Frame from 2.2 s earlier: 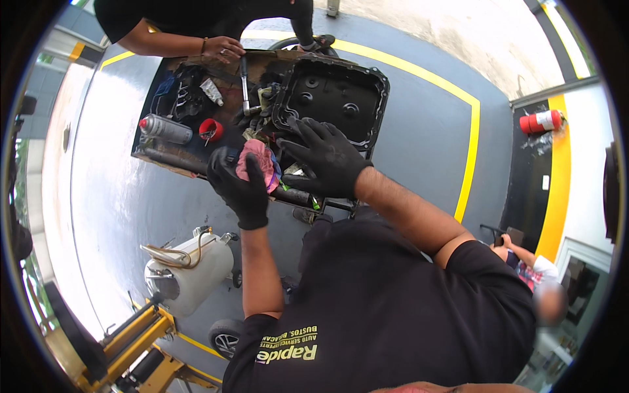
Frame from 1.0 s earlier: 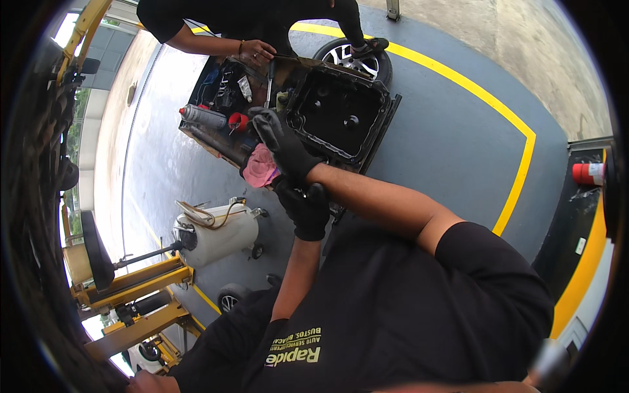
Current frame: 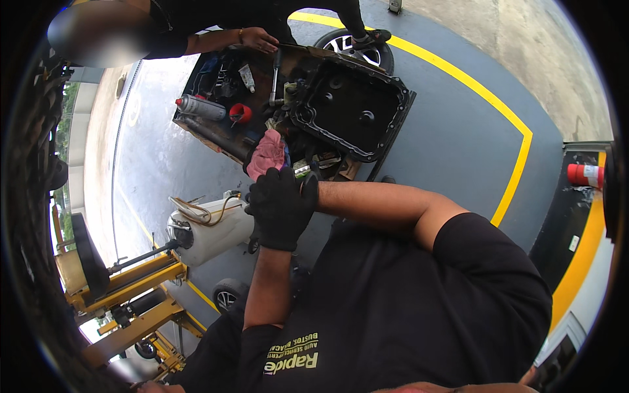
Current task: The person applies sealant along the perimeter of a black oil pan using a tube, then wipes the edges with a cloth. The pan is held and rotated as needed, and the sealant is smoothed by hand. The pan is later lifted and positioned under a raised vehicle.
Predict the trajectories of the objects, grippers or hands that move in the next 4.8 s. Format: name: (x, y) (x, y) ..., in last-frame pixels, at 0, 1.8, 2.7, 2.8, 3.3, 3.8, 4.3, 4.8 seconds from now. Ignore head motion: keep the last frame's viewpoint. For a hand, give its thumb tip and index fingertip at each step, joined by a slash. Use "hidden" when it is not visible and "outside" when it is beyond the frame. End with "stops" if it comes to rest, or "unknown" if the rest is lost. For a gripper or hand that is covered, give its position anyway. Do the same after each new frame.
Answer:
black metal oil pan: (350, 107) (350, 107) (365, 106) (358, 103) (258, 166) (155, 281) (76, 269) (50, 243)
left hand: (306, 177)/(289, 181) (283, 151)/(285, 155) (312, 61)/(323, 76) (291, 66)/(308, 80) (199, 230)/(192, 203) (154, 308)/(143, 287) (94, 312)/(86, 296) (71, 287)/(63, 277)
right hand: (255, 209)/(241, 192) (428, 130)/(416, 124) (438, 124)/(425, 116) (437, 110)/(428, 100) (355, 91)/(342, 73) (165, 266)/(127, 243) (56, 235)/(46, 215) (28, 191)/(29, 173)

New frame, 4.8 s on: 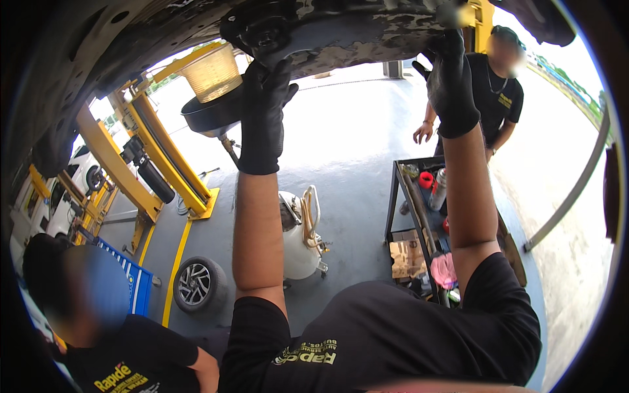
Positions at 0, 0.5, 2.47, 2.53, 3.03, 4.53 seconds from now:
black metal oil pan: (344, 34) (297, 35) (323, 65) (325, 71) (338, 78) (269, 18)
left hand: (280, 68)/(277, 52) (272, 57)/(257, 51) (318, 73)/(272, 61) (319, 79)/(270, 67) (323, 79)/(287, 60) (273, 39)/(265, 22)
right hand: (449, 27)/(431, 20) (379, 47)/(368, 30) (369, 71)/(348, 53) (359, 74)/(343, 59) (372, 94)/(359, 82) (273, 36)/(282, 29)

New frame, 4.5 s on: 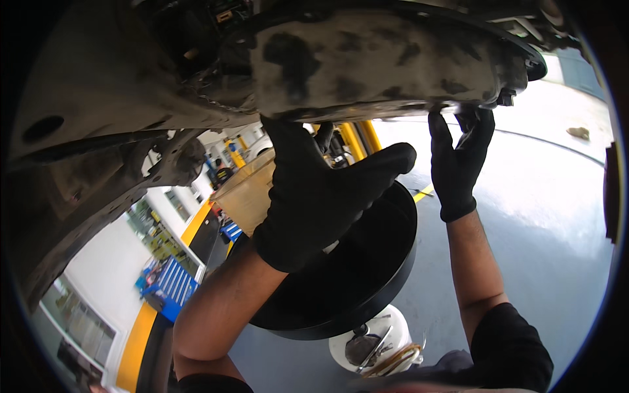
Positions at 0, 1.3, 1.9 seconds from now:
black metal oil pan: (383, 61) (300, 61) (300, 62)
left hand: (380, 169)/(336, 96) (308, 86)/(269, 57) (317, 103)/(274, 79)

